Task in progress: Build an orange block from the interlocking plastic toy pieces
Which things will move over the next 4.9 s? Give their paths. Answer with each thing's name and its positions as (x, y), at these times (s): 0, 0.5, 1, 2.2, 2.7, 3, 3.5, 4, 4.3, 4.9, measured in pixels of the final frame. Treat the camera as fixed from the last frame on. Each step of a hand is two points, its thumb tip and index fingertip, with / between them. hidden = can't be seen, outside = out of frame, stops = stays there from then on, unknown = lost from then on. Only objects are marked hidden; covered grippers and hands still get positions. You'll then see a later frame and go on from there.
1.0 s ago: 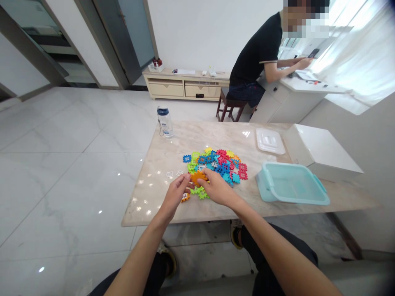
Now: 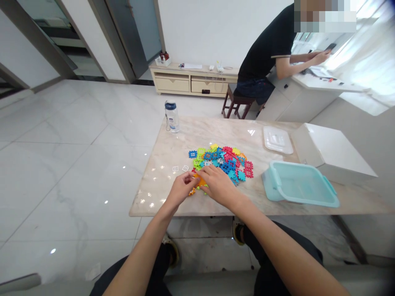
flat orange interlocking piece: (199, 178) (208, 183) (196, 187) (192, 189) stops
left hand: (203, 178)/(199, 180) (182, 167)/(185, 170) (178, 167)/(181, 170) (161, 169)/(166, 169) (160, 169)/(164, 169) (166, 170)/(168, 169) (168, 170)/(171, 170) (166, 170)/(169, 169) stops
right hand: (201, 186)/(196, 177) (208, 190)/(207, 183) (199, 193)/(196, 185) (193, 195)/(188, 189) stops

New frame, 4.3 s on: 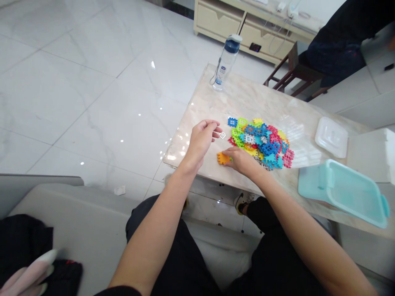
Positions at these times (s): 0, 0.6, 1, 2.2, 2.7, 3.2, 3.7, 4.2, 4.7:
orange block assembly: (223, 160) (223, 160) (221, 157) (253, 140) (253, 142) (253, 143) (248, 142) stops
left hand: (216, 125)/(220, 126) (219, 123)/(219, 124) (212, 119)/(211, 123) (251, 138)/(250, 142) (255, 143)/(249, 145) (254, 139)/(250, 145) (254, 140)/(247, 145) (251, 140)/(245, 144) (253, 139)/(246, 140)
right hand: (224, 163)/(221, 157) (223, 162)/(221, 157) (222, 162)/(222, 158) (242, 150)/(245, 134) (236, 154)/(242, 131) (237, 152)/(240, 135) (233, 152)/(236, 135) (233, 154)/(237, 135) (235, 151)/(237, 136)

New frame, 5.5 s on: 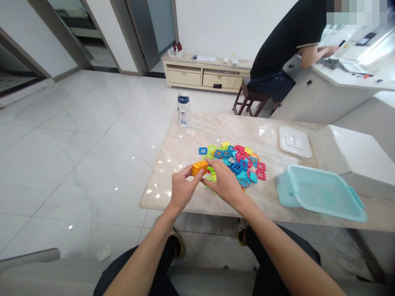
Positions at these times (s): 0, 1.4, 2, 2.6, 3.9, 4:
left hand: (203, 170)/(202, 168) (204, 175)/(202, 166) (204, 176)/(201, 166) (207, 170)/(206, 168) (193, 165)/(194, 166) (191, 165)/(192, 165)
right hand: (202, 178)/(202, 159) (198, 173)/(201, 164) (197, 174)/(200, 165) (204, 168)/(204, 167) (205, 170)/(204, 165) (209, 169)/(205, 166)

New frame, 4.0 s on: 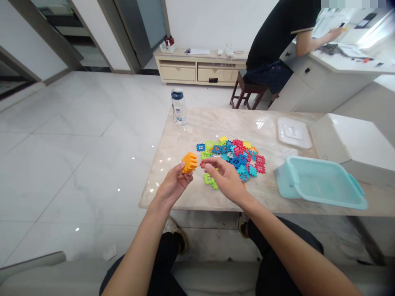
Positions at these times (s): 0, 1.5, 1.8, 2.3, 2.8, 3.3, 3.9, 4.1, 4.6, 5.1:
orange block assembly: (189, 163) (195, 186) stops
flat orange interlocking piece: (241, 185) (241, 185) (241, 185) (241, 185) (241, 185) (241, 185) (241, 185) (240, 184) (254, 180) (220, 174)
left hand: (187, 162)/(188, 162) (206, 189)/(192, 187) (205, 189)/(191, 187) (203, 188)/(190, 185) (201, 188)/(188, 182) (194, 175)/(182, 167) (203, 166)/(198, 159) (199, 163)/(196, 159) (211, 164)/(203, 157) (223, 175)/(217, 172)
right hand: (205, 165)/(202, 163) (278, 157)/(272, 157) (280, 156)/(272, 156) (274, 155)/(266, 157) (276, 152)/(266, 153) (266, 168)/(260, 169) (236, 187)/(248, 182) (238, 188)/(248, 183) (253, 186)/(262, 181) (222, 181)/(226, 172)

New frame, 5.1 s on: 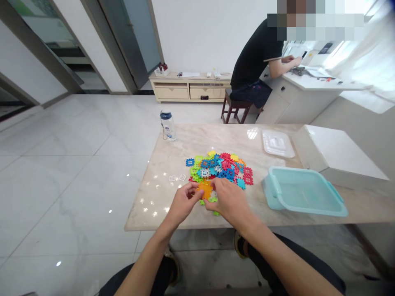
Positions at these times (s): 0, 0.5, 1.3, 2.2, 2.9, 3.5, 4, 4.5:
flat orange interlocking piece: (205, 190) (181, 188) (186, 193) (186, 199) (184, 203) (183, 204) hidden hidden
left hand: (207, 192)/(203, 188) (175, 186)/(181, 185) (185, 190)/(184, 186) (166, 181)/(167, 180) (156, 178)/(159, 176) (150, 189)/(152, 187) (152, 187)/(152, 184) (155, 185)/(155, 183)
right hand: (207, 197)/(211, 188) (187, 191)/(187, 194) (184, 200)/(183, 191) (182, 209)/(185, 196) (182, 212)/(181, 201) (181, 212)/(180, 203) stops

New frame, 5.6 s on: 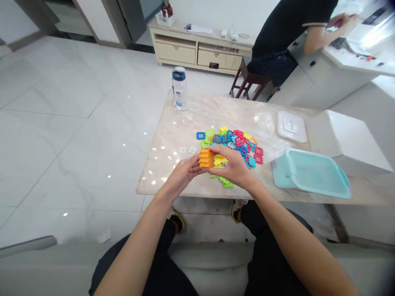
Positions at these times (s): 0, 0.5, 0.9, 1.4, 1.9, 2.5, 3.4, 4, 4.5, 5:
orange block assembly: (206, 159) (209, 160) (204, 163) (201, 165) (201, 165) (201, 165) stops
left hand: (199, 153)/(206, 158) (206, 158)/(210, 159) (205, 166)/(208, 161) (205, 166)/(206, 166) (205, 163)/(203, 168) (204, 163)/(203, 169) (202, 163)/(203, 163) (201, 164)/(204, 167) (202, 166)/(206, 162) (203, 166)/(205, 164)
right hand: (205, 170)/(204, 151) (207, 170)/(205, 152) (205, 172)/(197, 157) (197, 173)/(191, 155) (194, 177)/(191, 156) (193, 174)/(190, 153) (192, 176)/(192, 148) (193, 173)/(191, 154) stops

